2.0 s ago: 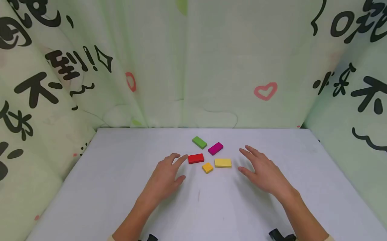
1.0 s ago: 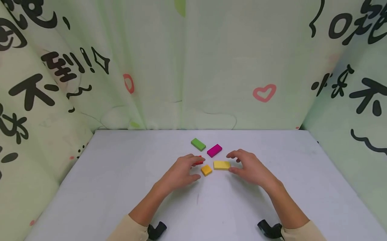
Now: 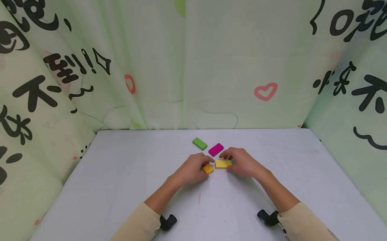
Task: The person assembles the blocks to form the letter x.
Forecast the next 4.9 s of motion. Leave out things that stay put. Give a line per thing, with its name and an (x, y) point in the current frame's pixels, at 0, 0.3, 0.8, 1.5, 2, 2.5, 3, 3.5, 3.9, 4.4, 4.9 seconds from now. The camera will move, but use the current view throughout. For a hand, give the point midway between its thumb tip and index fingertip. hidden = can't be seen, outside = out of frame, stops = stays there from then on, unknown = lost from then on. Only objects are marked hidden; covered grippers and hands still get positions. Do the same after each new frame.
small orange-yellow square block: (208, 169) (208, 169) (208, 169) (207, 177) (207, 182) stops
yellow rectangular block: (224, 164) (223, 164) (224, 164) (224, 165) (225, 166) (227, 169) (227, 174) (226, 184) (226, 187) (224, 191) (223, 192)
left hand: (216, 168) (216, 168) (216, 169) (215, 179) (216, 183) (215, 184) (213, 184) (209, 191) (208, 195) (206, 200) (206, 202)
right hand: (227, 162) (226, 163) (226, 163) (226, 164) (227, 165) (229, 168) (230, 172) (229, 182) (228, 185) (226, 190) (225, 191)

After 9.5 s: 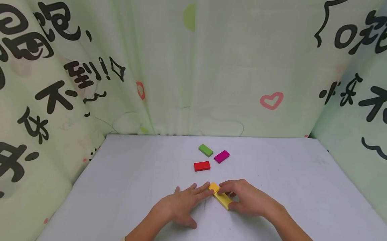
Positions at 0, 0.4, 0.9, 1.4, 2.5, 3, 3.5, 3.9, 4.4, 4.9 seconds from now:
red rectangular block: (202, 166) (202, 166) (202, 166) (202, 166) (202, 166) (203, 166) (203, 166) (201, 167) (198, 170) (198, 175)
left hand: (211, 206) (206, 191) (200, 176) (203, 168) (209, 166) (209, 166) (209, 166) (207, 167) (206, 171) (205, 176)

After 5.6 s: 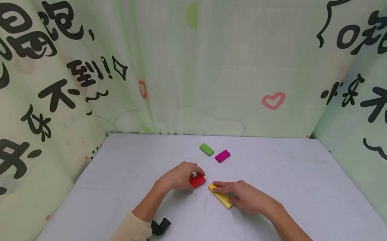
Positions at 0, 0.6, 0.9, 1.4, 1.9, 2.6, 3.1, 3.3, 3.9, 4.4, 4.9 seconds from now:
red rectangular block: (197, 181) (197, 187) (197, 190) (199, 193) (199, 195) (200, 196) (202, 196) (203, 197) stops
left hand: (205, 182) (206, 188) (205, 191) (207, 195) (207, 197) (205, 194) (208, 195) stops

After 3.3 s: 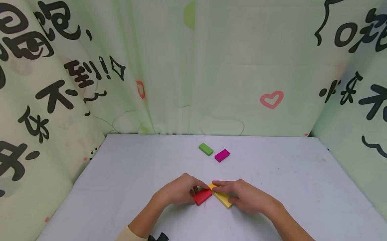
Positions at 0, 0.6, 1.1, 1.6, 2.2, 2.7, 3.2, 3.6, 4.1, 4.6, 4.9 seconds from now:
right hand: (224, 193) (224, 193) (225, 193) (225, 192) (225, 192) (230, 187) (233, 182) (234, 174) (232, 156) (227, 155) (226, 154)

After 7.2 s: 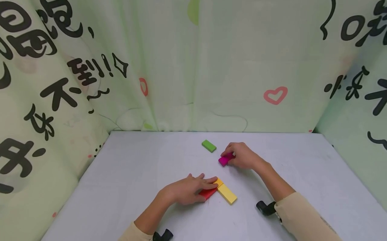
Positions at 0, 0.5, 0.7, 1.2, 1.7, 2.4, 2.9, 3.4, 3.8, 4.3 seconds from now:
magenta rectangular block: (226, 159) (227, 163) (228, 165) (229, 170) (229, 173) (228, 175) stops
right hand: (229, 159) (230, 163) (230, 165) (231, 169) (231, 171) (230, 175) stops

